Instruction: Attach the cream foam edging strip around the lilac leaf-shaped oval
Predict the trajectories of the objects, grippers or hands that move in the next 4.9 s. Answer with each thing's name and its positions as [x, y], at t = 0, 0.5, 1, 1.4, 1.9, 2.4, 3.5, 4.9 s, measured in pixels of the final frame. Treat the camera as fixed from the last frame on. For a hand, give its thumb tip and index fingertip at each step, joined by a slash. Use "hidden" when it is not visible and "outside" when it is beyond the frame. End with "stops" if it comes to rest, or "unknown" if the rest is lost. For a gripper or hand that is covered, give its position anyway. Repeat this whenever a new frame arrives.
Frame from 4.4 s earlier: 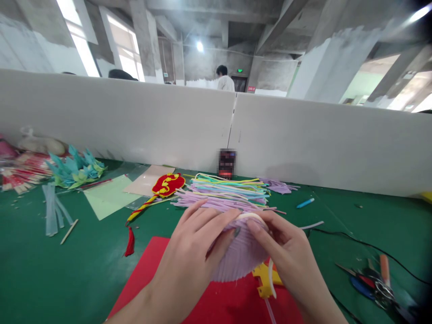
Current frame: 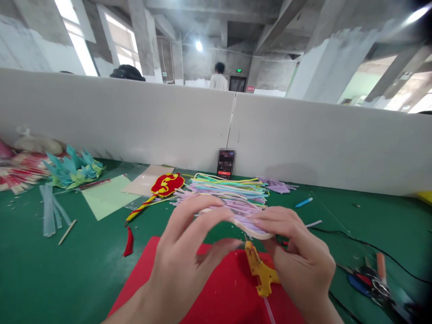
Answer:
left hand: [225, 228]/[229, 223] [235, 223]/[241, 250] [242, 242]/[241, 250] [235, 226]/[242, 248] [232, 225]/[238, 249] [234, 227]/[237, 251] [234, 226]/[244, 246] [238, 242]/[241, 251]
right hand: [259, 227]/[254, 230] [267, 236]/[254, 237] [264, 240]/[252, 238] [263, 239]/[252, 239] [256, 243]/[246, 243] [252, 245]/[244, 248] [252, 246]/[242, 247] [253, 243]/[243, 245]

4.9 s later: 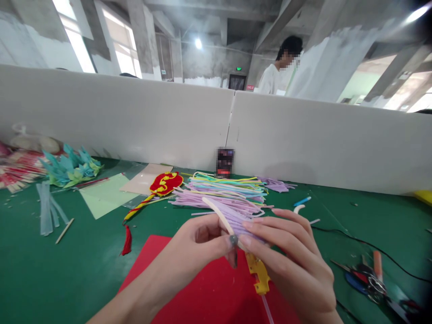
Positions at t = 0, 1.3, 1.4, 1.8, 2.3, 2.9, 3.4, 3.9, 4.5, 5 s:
lilac leaf-shaped oval with cream edging: [238, 223] [238, 222] [238, 221] [235, 216] [236, 212] [232, 208] [223, 191] [236, 201] [232, 211] [233, 215]
left hand: [236, 240]/[239, 249] [242, 233]/[247, 245] [241, 228]/[246, 247] [241, 226]/[245, 245] [245, 228]/[255, 235] [233, 219]/[244, 233] [223, 214]/[228, 234] [232, 224]/[242, 238] [249, 237]/[254, 251] [233, 220]/[236, 244]
right hand: [251, 241]/[241, 244] [251, 244]/[240, 249] [251, 246]/[239, 250] [249, 247]/[238, 244] [253, 245]/[242, 247] [255, 235]/[244, 231] [265, 213]/[261, 199] [270, 226]/[245, 216] [264, 232]/[240, 221] [261, 237]/[241, 223]

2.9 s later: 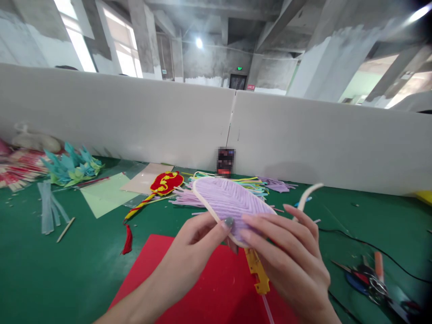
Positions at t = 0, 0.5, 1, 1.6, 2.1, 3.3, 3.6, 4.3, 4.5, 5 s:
lilac leaf-shaped oval with cream edging: [234, 208] [224, 191] [237, 201] [234, 211] [234, 216] [235, 213] [235, 213] [231, 206] [230, 203] [229, 225]
left hand: [234, 220]/[246, 234] [224, 214]/[229, 234] [234, 224]/[243, 238] [250, 237]/[255, 252] [235, 220]/[237, 245] [248, 230]/[250, 229] [244, 226]/[246, 236] [237, 221]/[243, 229] [236, 223]/[239, 236] [227, 223]/[229, 222]
right hand: [256, 235]/[245, 231] [266, 213]/[262, 200] [271, 227]/[246, 216] [265, 233]/[241, 221] [263, 238]/[243, 224] [259, 244]/[240, 237] [260, 247]/[238, 237] [258, 245]/[237, 238] [256, 247]/[238, 236] [251, 220]/[251, 221]

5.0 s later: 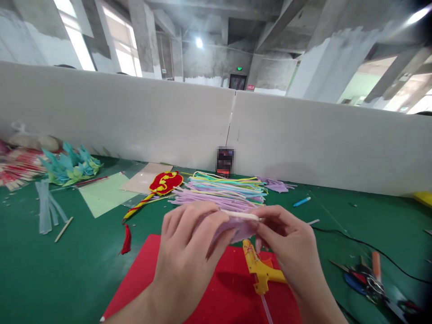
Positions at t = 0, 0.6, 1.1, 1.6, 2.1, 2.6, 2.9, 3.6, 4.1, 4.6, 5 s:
lilac leaf-shaped oval with cream edging: [228, 225] [228, 238] [229, 237] [229, 237] [228, 237] [227, 238] [227, 241] [232, 250] [232, 253] [234, 255] [233, 256]
left hand: [226, 223]/[228, 222] [226, 223]/[232, 230] [228, 224]/[233, 228] [229, 225]/[233, 229] [232, 226]/[232, 231] [224, 222]/[227, 232] [225, 221]/[226, 234] [228, 231]/[238, 224] [226, 233]/[240, 230] [230, 233]/[241, 232] [230, 232]/[239, 229]
right hand: [250, 220]/[250, 221] [243, 226]/[241, 226] [242, 225]/[241, 226] [243, 226]/[240, 223] [242, 228]/[239, 229] [244, 230]/[239, 230] [240, 230]/[239, 230] [242, 227]/[243, 232] stops

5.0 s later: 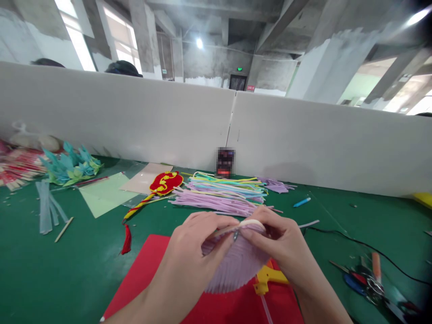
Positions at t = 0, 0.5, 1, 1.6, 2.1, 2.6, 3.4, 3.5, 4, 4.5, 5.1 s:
lilac leaf-shaped oval with cream edging: [234, 257] [216, 231] [220, 284] [208, 291] [212, 282] [209, 281] [212, 284] [213, 282] [213, 284] [212, 285] [213, 288]
yellow hot glue gun: [263, 274] [263, 274] [264, 271] [286, 271] [291, 278] stops
left hand: [230, 232]/[240, 230] [214, 231]/[221, 234] [200, 290]/[215, 293] [200, 293]/[209, 296] [203, 299]/[219, 291] [208, 286]/[215, 277] [205, 284]/[211, 278] [207, 286]/[213, 280] [208, 286]/[214, 282] [209, 289]/[215, 284] [214, 297]/[221, 289]
right hand: [242, 229]/[243, 235] [274, 235]/[267, 226] [284, 282]/[278, 272] [305, 281]/[296, 268] [225, 287]/[224, 268] [226, 290]/[221, 277] [228, 293]/[224, 283] [229, 291]/[226, 282] [226, 292]/[222, 282] [229, 296]/[224, 283] [231, 299]/[224, 292]

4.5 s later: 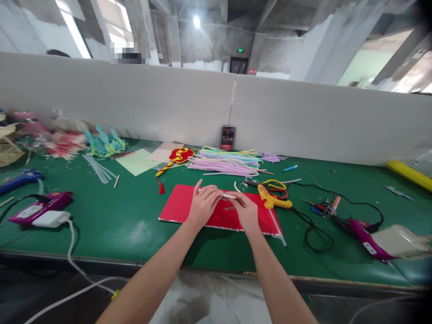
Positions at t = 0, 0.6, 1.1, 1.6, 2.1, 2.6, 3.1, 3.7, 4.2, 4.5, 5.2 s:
lilac leaf-shaped oval with cream edging: [221, 194] [222, 195] [218, 196] [218, 195] [221, 194] [218, 183] [221, 192] [223, 192] [219, 186] [218, 186] [221, 194]
left hand: [220, 195]/[223, 195] [223, 199]/[226, 196] [226, 200]/[228, 200] [222, 197]/[224, 198] [220, 195]/[222, 195] [213, 194]/[221, 195] [215, 198]/[224, 198] [215, 198]/[224, 197] [208, 193]/[218, 190] [209, 193]/[219, 191] [210, 201]/[221, 196]

